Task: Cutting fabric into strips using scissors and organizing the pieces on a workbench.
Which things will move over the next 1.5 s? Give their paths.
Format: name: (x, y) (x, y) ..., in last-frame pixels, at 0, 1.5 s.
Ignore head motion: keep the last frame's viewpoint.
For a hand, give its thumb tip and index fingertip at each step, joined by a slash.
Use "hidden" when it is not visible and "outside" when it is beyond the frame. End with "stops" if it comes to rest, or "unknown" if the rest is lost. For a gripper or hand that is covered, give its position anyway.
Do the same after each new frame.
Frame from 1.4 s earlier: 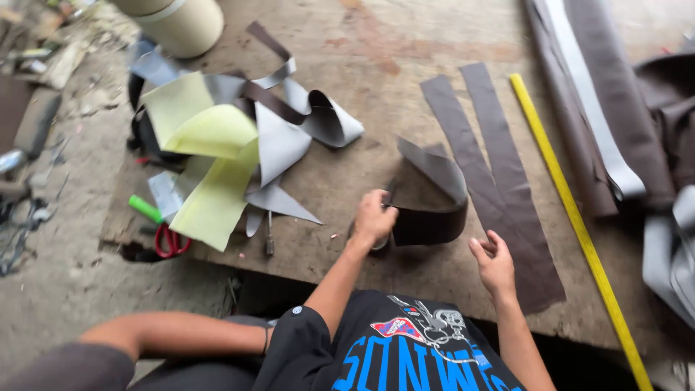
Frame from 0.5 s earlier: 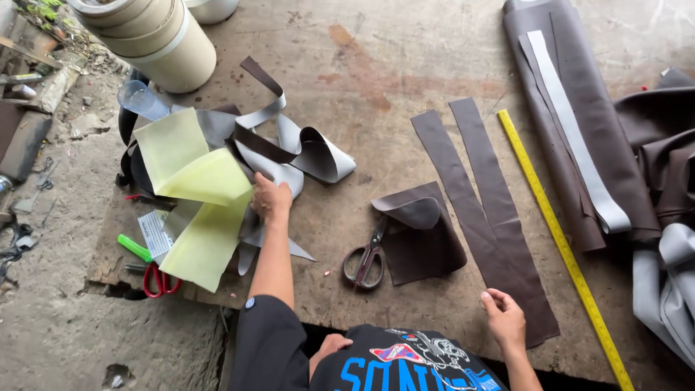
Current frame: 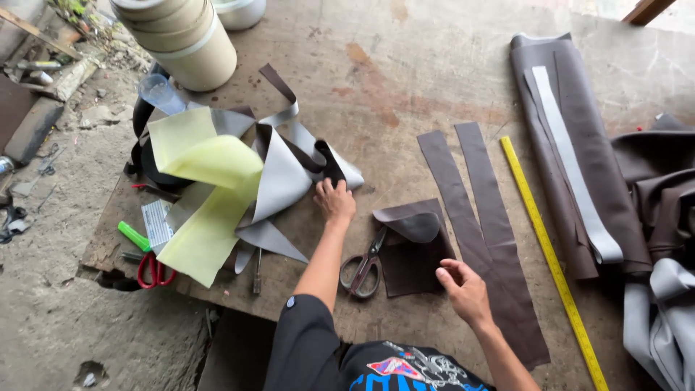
long brown and grey leather strip: (331, 166) (344, 267)
left hand: (353, 192)/(345, 186) (278, 215)/(247, 207)
right hand: (440, 272)/(441, 265) (411, 253)/(419, 218)

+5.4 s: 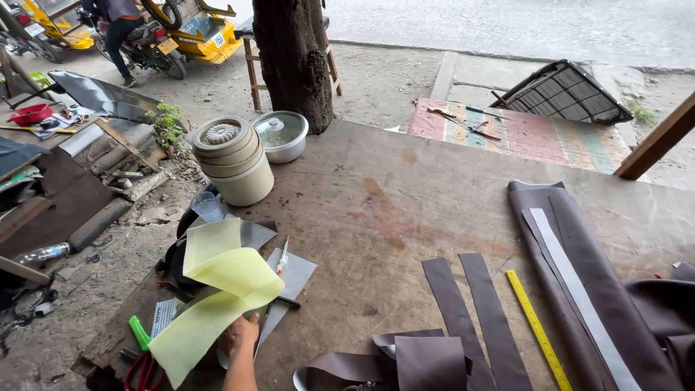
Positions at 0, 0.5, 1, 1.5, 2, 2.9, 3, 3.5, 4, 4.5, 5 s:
long brown and grey leather strip: (337, 371) (337, 371) (337, 371) (337, 371) (337, 371) (337, 371) (337, 371) (337, 371) (337, 371) (337, 371) outside
tapered grey leather piece: (286, 282) (282, 290) (253, 243) (422, 317) outside outside outside (341, 291) stops
wide brown and grey leather piece: (430, 363) (430, 363) (430, 363) (430, 363) (430, 363) (428, 355) outside (323, 323) stops
pair of brown leather strips: (474, 320) (474, 320) (474, 320) (474, 320) (474, 320) (495, 382) (497, 384) (512, 385) (519, 377) (516, 256) (498, 297)
left hand: (258, 310)/(234, 308) (260, 306)/(250, 294) (237, 221)/(234, 203) (416, 333)/(385, 294) outside outside outside outside outside outside outside

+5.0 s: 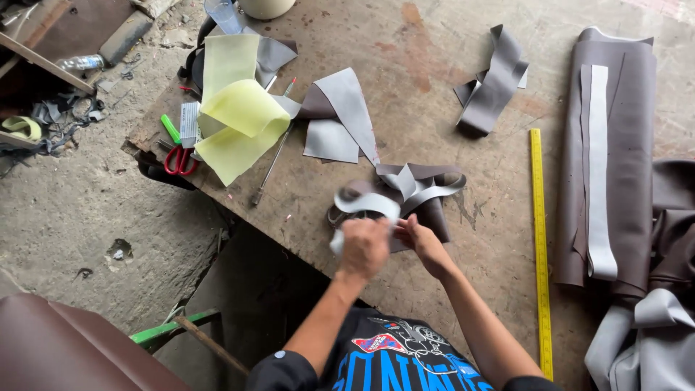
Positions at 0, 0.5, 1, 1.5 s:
long brown and grey leather strip: (367, 206) (435, 186) (485, 170) (491, 128)
left hand: (383, 236)/(385, 231) (395, 268)/(395, 265) (389, 280)/(396, 269) (401, 256)/(401, 244)
right hand: (410, 216)/(393, 220) (493, 135)/(505, 100) (602, 47)/outside outside

